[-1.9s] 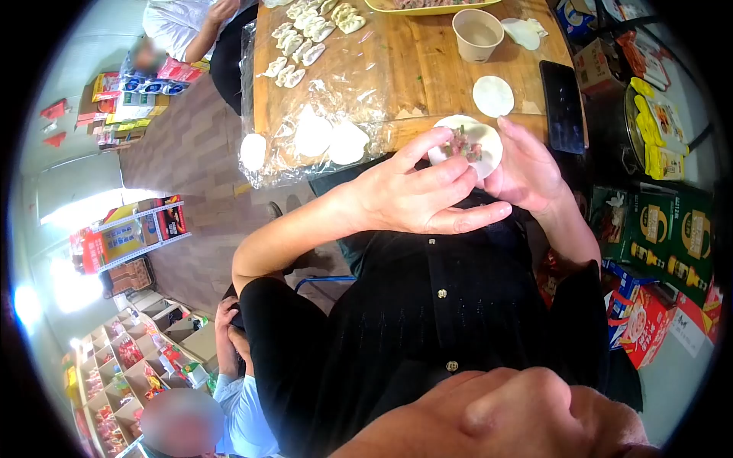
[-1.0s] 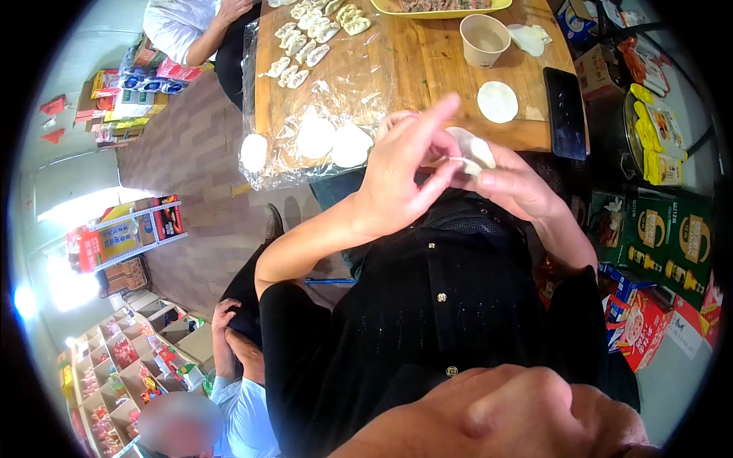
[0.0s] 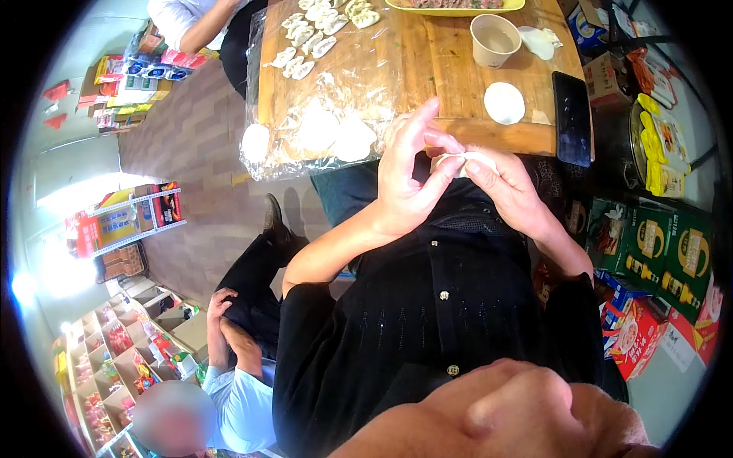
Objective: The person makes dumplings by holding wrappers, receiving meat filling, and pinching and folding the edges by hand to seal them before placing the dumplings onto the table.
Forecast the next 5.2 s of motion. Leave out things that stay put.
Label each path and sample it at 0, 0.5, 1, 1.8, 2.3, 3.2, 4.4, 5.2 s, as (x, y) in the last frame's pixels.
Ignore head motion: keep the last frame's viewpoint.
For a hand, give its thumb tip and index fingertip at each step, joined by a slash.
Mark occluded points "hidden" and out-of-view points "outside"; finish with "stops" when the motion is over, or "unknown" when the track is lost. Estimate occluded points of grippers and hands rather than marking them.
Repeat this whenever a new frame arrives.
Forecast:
meat dumpling in white wrapper: (467, 161) (459, 160) (443, 158) (400, 147) stops
left hand: (453, 158)/(426, 98) (457, 175)/(398, 98) (438, 164)/(380, 94) (406, 152)/(344, 93) (408, 166)/(406, 130) (399, 150)/(411, 139) (409, 146)/(408, 140) (403, 150)/(400, 141)
right hand: (467, 166)/(445, 160) (465, 167)/(457, 147) (460, 159)/(448, 147) (414, 143)/(411, 135) (396, 154)/(388, 141) (429, 142)/(427, 96) (422, 154)/(423, 109) (414, 155)/(417, 110)

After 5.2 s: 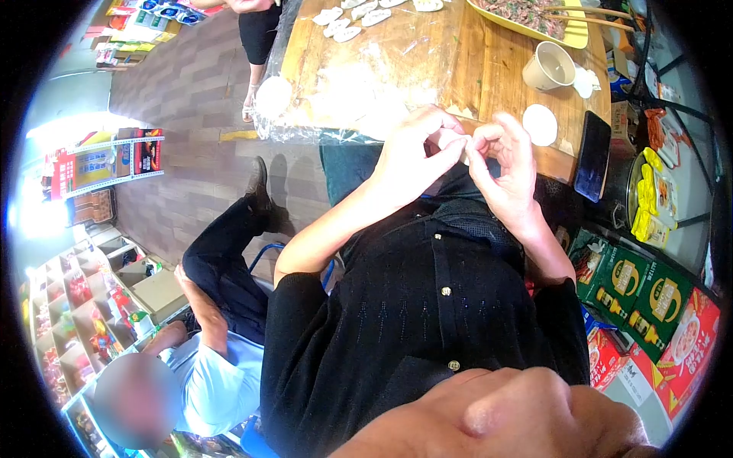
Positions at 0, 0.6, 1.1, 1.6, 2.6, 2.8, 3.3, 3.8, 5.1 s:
meat dumpling in white wrapper: (455, 142) (452, 143) (447, 145) (449, 153) (442, 160) (438, 150) (436, 122) (439, 110) (440, 78)
left hand: (457, 144)/(455, 135) (458, 146)/(453, 137) (452, 154)/(450, 137) (451, 156)/(446, 145) (438, 164)/(434, 156) (439, 153)/(431, 147) (422, 120)/(426, 104) (430, 119)/(434, 96) (450, 88)/(456, 77)
right hand: (467, 152)/(491, 111) (470, 157)/(492, 116) (463, 155)/(487, 112) (457, 165)/(472, 126) (453, 163)/(446, 142) (446, 156)/(438, 139) (447, 132)/(442, 113) (452, 118)/(446, 102) (473, 103)/(479, 80)

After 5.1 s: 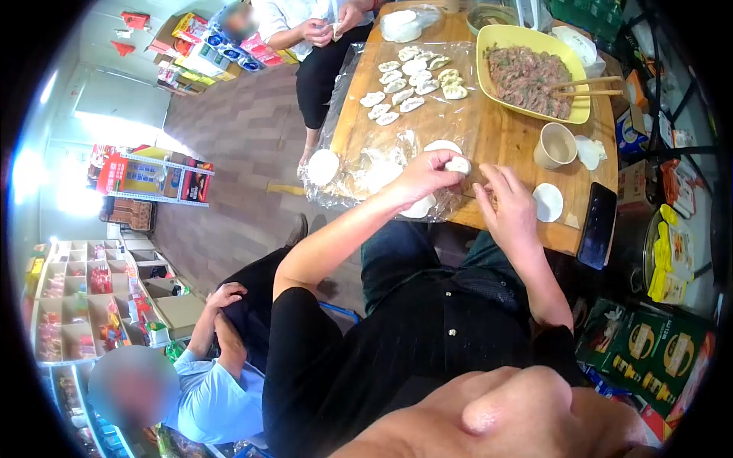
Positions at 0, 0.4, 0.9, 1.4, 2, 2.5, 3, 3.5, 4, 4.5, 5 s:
meat dumpling in white wrapper: (458, 166) (449, 107) (440, 100) (433, 102) stops
round white dumpling wrapper: (442, 150) (442, 150) (442, 150) (442, 150) (442, 150) (439, 155) (450, 147) (433, 242) (439, 245) (419, 248) (433, 260)
left hand: (464, 176)/(470, 166) (449, 111)/(450, 101) (442, 111)/(440, 95) (444, 142)/(447, 126) (446, 282)/(453, 275) (432, 280)/(437, 275) (420, 273)/(428, 267) (391, 239)/(408, 229) (411, 245)/(416, 240) (401, 235)/(432, 237) (418, 255)/(441, 242)
right hand: (479, 190)/(485, 170) (495, 191)/(495, 181) (496, 199)/(494, 190) (482, 214)/(478, 206) (450, 183)/(450, 173) (442, 178)/(441, 175) (448, 148)/(446, 151) (426, 227)/(416, 227) (434, 240)/(430, 239) (413, 271)/(405, 263) (467, 239)/(464, 231)

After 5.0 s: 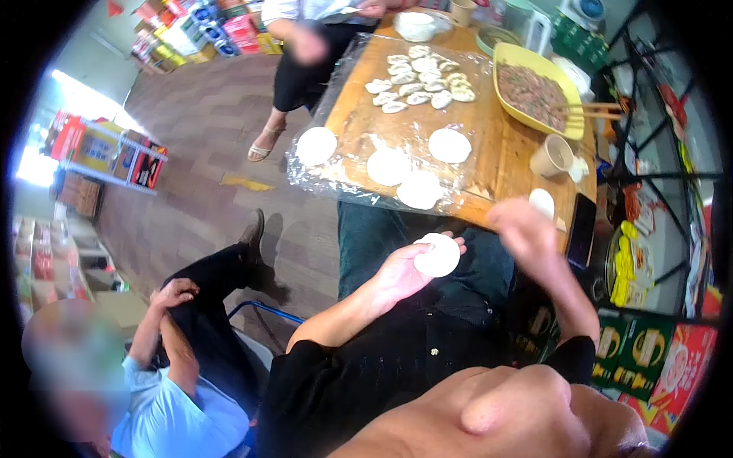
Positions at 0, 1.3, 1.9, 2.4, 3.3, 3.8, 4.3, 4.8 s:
round white dumpling wrapper: (436, 255) (423, 276) (435, 268) (440, 266) (472, 199) (486, 206) (470, 203) (459, 208)
pair of wooden chopsticks: (591, 111) (590, 96) (589, 102) (580, 109) (592, 111) (573, 190) (576, 189) (562, 187)
left hand: (432, 246)/(451, 235) (421, 270)/(434, 264) (430, 265)/(444, 258) (439, 261)/(451, 254) (464, 183)/(488, 179) (465, 177)/(500, 184) (448, 186)/(477, 185) (435, 190)/(463, 187)
right hand: (499, 226)/(497, 217) (582, 84)/(576, 79) (588, 90)/(579, 83) (572, 97)/(563, 94) (611, 110)/(598, 98) (597, 171)/(578, 155) (605, 167)/(588, 147) (594, 164)/(574, 147)

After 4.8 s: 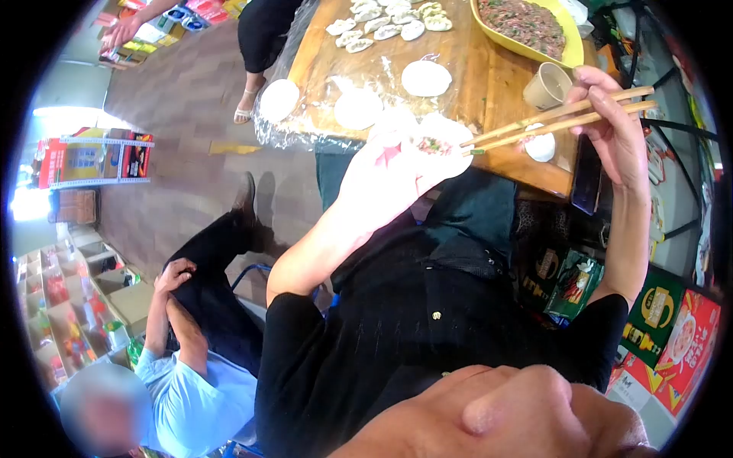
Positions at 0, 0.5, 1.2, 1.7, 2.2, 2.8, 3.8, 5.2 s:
round white dumpling wrapper: (440, 147) (472, 140) (489, 95) (487, 93) (487, 89) (484, 85) (466, 93) (460, 98)
pair of wooden chopsticks: (560, 119) (576, 29) (558, 21) (567, 27) (564, 30) (596, 94) (610, 120) (600, 96)
left hand: (398, 129)/(436, 122) (439, 123)/(470, 122) (458, 71)/(485, 87) (457, 68)/(481, 83) (454, 65)/(482, 79) (423, 54)/(474, 66) (405, 68)/(459, 72) (406, 73)/(455, 78)
right hand: (599, 93)/(572, 71) (571, 19)/(561, 13) (552, 13)/(544, 10) (572, 17)/(561, 13) (567, 20)/(556, 19) (627, 98)/(608, 85) (664, 150)/(645, 134) (637, 119)/(621, 109)

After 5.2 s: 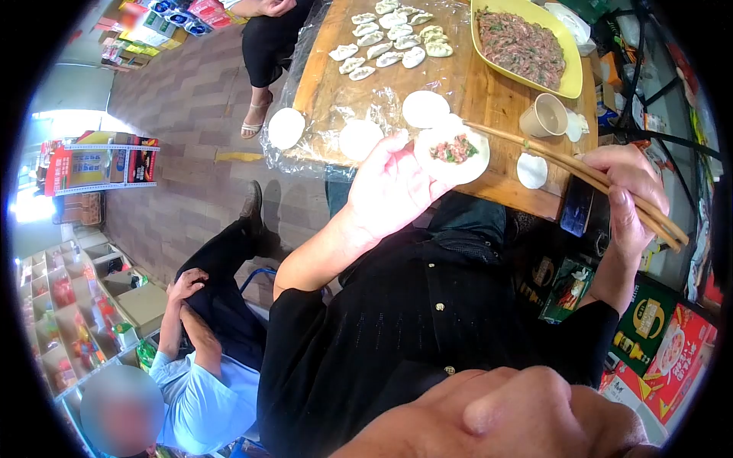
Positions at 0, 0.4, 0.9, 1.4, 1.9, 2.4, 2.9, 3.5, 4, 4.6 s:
round white dumpling wrapper: (452, 152) (453, 151) (462, 153) (480, 196) (515, 226) (513, 242) (558, 229) (551, 220) (553, 206) (539, 196)
pair of wooden chopsticks: (577, 169) (571, 171) (630, 95) (588, 77) (589, 76) (589, 76) hidden hidden hidden hidden
left hand: (404, 130)/(449, 129) (405, 132)/(450, 130) (415, 139)/(457, 131) (443, 172)/(486, 169) (517, 234)/(528, 219) (513, 249)/(521, 204) (563, 148)/(561, 122) (562, 230)/(570, 201) (522, 230)/(539, 199) (538, 252)/(555, 210)
right hand: (608, 197)/(597, 180) (594, 195)/(583, 174) (638, 85)/(629, 75) (592, 76)/(588, 67) (546, 196)/(501, 182) (540, 220)/(508, 213) (594, 215)/(556, 195) (584, 204)/(554, 184) (585, 191)/(556, 171) (569, 184)/(545, 168)

